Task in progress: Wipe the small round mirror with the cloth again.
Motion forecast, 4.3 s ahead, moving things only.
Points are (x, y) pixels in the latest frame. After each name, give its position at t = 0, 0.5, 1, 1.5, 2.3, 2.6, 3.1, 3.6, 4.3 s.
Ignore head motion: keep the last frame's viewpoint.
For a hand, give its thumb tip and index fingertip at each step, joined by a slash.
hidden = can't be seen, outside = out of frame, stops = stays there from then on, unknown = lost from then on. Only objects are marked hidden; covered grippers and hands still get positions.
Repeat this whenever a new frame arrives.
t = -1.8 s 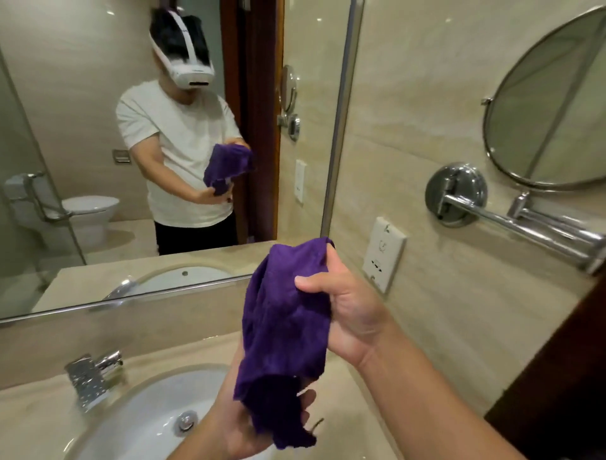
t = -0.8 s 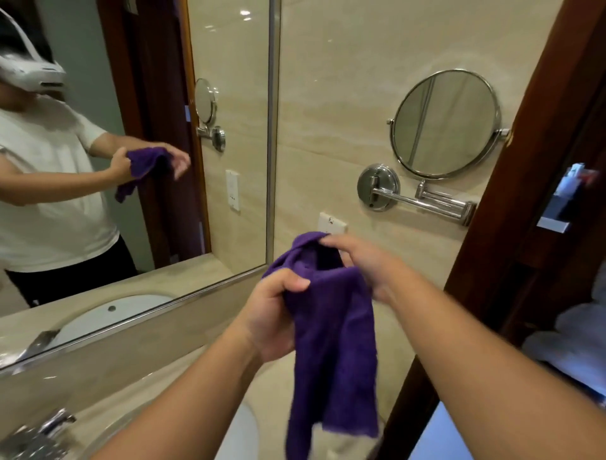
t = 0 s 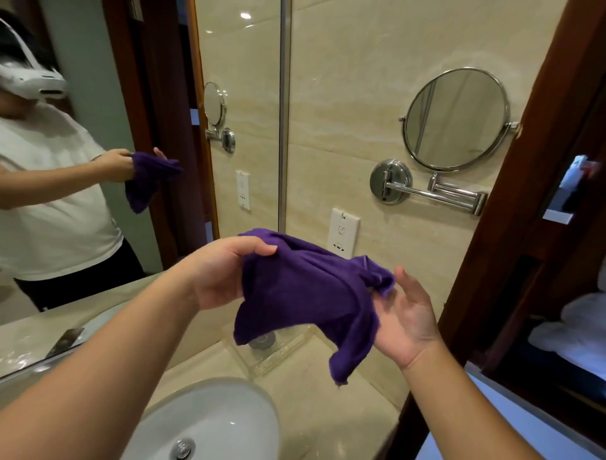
purple cloth: (308, 294) (325, 333) (327, 310) (327, 278) (309, 329) (310, 302) (292, 307) (307, 294) (351, 307)
left hand: (277, 254)/(286, 250) (268, 294)/(256, 281) (258, 293)/(260, 277) (246, 242)/(267, 241) (319, 272)/(324, 287) (315, 265)/(324, 272) (294, 251)/(299, 260) (268, 238)/(316, 256) (354, 254)/(365, 272)
right hand: (377, 266)/(347, 260) (375, 328)/(364, 319) (386, 278)/(382, 251) (386, 258)/(407, 249) (327, 280)/(311, 284) (333, 269)/(328, 252) (330, 291)/(319, 276) (316, 206)/(321, 209) (394, 245)/(334, 272)

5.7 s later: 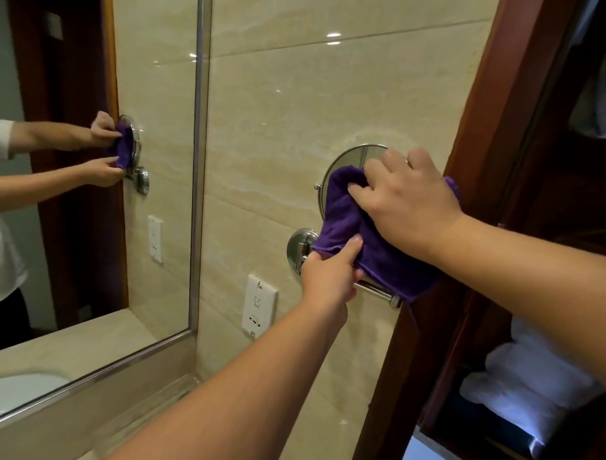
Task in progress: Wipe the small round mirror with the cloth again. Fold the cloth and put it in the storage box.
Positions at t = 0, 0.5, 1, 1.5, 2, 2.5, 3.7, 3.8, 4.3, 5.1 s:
purple cloth: (374, 237) (337, 189) (344, 177) (330, 246) (302, 316) (242, 443) outside outside outside outside
left hand: (360, 236)/(353, 242) (325, 197)/(317, 207) (335, 192)/(322, 203) (308, 249)/(311, 254) (325, 266)/(333, 285) (218, 415)/(240, 392) (499, 428)/(510, 409) (532, 430)/(549, 422) outside outside
right hand: (373, 194)/(368, 188) (319, 179)/(318, 133) (337, 166)/(343, 113) (307, 236)/(302, 199) (331, 285)/(358, 253) (295, 376)/(259, 381) (603, 446)/(595, 430) outside/(589, 447) outside outside

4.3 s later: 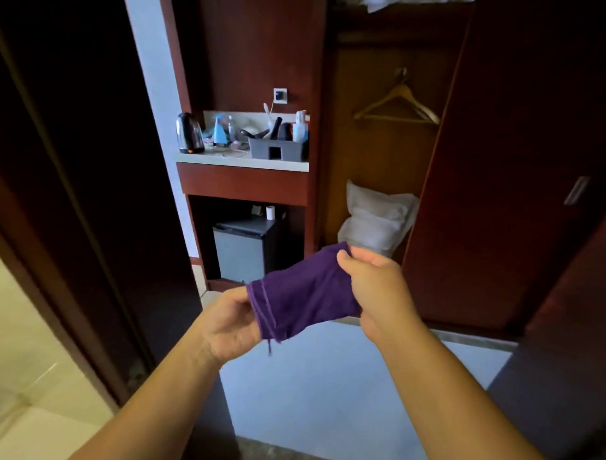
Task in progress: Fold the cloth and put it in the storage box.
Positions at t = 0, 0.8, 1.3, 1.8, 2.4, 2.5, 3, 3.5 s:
purple cloth: (303, 294) (352, 221) (333, 182) (274, 164) (272, 127) (273, 124) (274, 138) (274, 136)
left hand: (275, 295)/(290, 286) (344, 190)/(345, 202) (319, 159)/(322, 178) (264, 158)/(270, 170) (265, 111)/(262, 121) (268, 113)/(263, 115) (269, 136)/(268, 129) (273, 135)/(272, 134)
right hand: (334, 251)/(334, 248) (374, 205)/(368, 214) (347, 163)/(345, 171) (275, 139)/(277, 147) (283, 112)/(284, 117) (281, 110)/(285, 112) (280, 137)/(282, 134) (279, 140)/(280, 140)

